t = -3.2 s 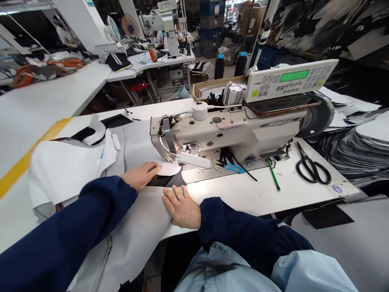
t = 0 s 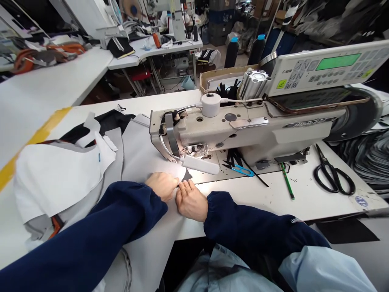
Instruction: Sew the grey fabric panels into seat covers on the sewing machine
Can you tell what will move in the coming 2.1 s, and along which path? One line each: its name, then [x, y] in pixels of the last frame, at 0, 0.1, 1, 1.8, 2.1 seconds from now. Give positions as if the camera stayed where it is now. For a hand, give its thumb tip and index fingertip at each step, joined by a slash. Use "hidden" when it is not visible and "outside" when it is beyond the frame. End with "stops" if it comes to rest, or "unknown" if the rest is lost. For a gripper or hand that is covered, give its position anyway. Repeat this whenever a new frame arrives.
grey and black fabric seat cover: [112, 172] [111, 172] [106, 177] [106, 171] [109, 170]
left hand: [169, 186]/[173, 185] [171, 184]/[173, 183] [171, 191]/[175, 180] [177, 180]/[178, 177] [179, 178]/[180, 176]
right hand: [178, 197]/[177, 190] [178, 195]/[176, 188] [170, 209]/[171, 199] [171, 201]/[168, 191] [168, 199]/[168, 188]

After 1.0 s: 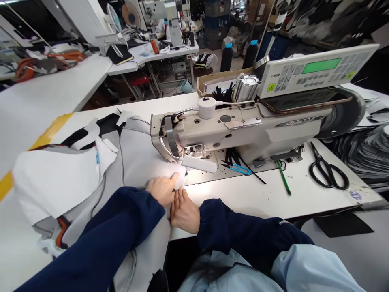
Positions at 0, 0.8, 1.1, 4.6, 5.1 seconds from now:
grey and black fabric seat cover: [109, 178] [109, 173] [111, 172] hidden [83, 123]
left hand: [172, 190]/[175, 181] [178, 180]/[178, 178] [180, 178]/[181, 177] unknown
right hand: [171, 208]/[172, 199] [172, 201]/[169, 191] [169, 199]/[169, 189] unknown

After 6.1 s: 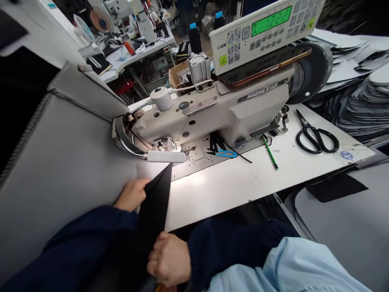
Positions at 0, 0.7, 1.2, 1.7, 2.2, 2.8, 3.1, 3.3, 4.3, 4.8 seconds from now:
grey and black fabric seat cover: [67, 162] [58, 186] [56, 196] [66, 181] [62, 170] [78, 176] [81, 171] [71, 160] [64, 170] [70, 163]
left hand: [140, 188]/[152, 187] [159, 192]/[166, 181] [161, 195]/[170, 180] [166, 177]/[170, 176] [153, 196]/[169, 184] [162, 187]/[174, 178] [162, 178]/[170, 181] [159, 170]/[166, 174] [161, 172]/[166, 178] [166, 170]/[173, 170]
right hand: [153, 279]/[160, 269] [167, 255]/[173, 254] [170, 245]/[176, 244] [169, 217]/[168, 215] [170, 241]/[162, 237] [166, 211]/[167, 212] [168, 198]/[166, 200] [166, 189]/[166, 191] [171, 188]/[175, 191] [174, 187]/[170, 182]

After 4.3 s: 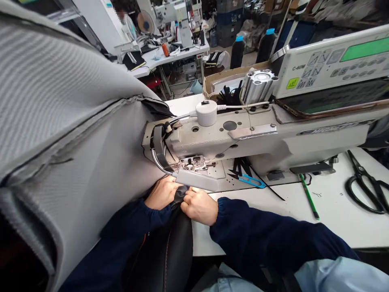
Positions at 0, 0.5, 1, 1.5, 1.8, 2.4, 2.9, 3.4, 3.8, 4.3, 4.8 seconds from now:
grey and black fabric seat cover: [85, 162] [92, 156] [70, 165] [61, 155] [43, 191] [51, 159] [70, 179] [82, 169] [89, 165] [90, 168] [81, 174]
left hand: [176, 183]/[180, 190] [181, 182]/[188, 182] [174, 188]/[180, 186] unknown
right hand: [184, 204]/[187, 209] [187, 203]/[183, 196] [186, 203]/[185, 199] [189, 213]/[181, 196] [192, 219]/[182, 203] [187, 221]/[177, 203] [186, 218]/[175, 201] [187, 202]/[183, 194] [189, 202]/[182, 197] unknown

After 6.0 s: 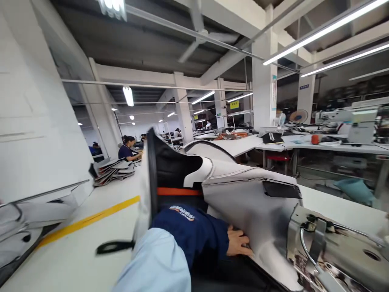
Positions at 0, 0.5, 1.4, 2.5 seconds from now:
grey and black fabric seat cover: [219, 199] [230, 205] [224, 208] [229, 208]
left hand: [242, 255]/[253, 253] [231, 252]/[244, 251] [285, 277]/[292, 282] [295, 286]/outside

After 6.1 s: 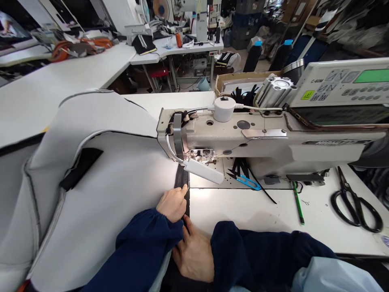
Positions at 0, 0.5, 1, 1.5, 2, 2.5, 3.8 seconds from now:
grey and black fabric seat cover: [97, 195] [102, 182] [105, 177] [108, 172] [111, 167] [116, 171] [107, 159]
left hand: [178, 198]/[185, 185] [181, 178]/[188, 173] [178, 187]/[189, 178] [182, 188]/[189, 176] [169, 214]/[184, 206] [172, 218]/[185, 213] [174, 189]/[185, 190]
right hand: [168, 243]/[164, 224] [171, 220]/[167, 210] [180, 219]/[178, 208] [184, 201]/[180, 196] [175, 239]/[174, 225] [172, 244]/[169, 229] [164, 216]/[166, 201]

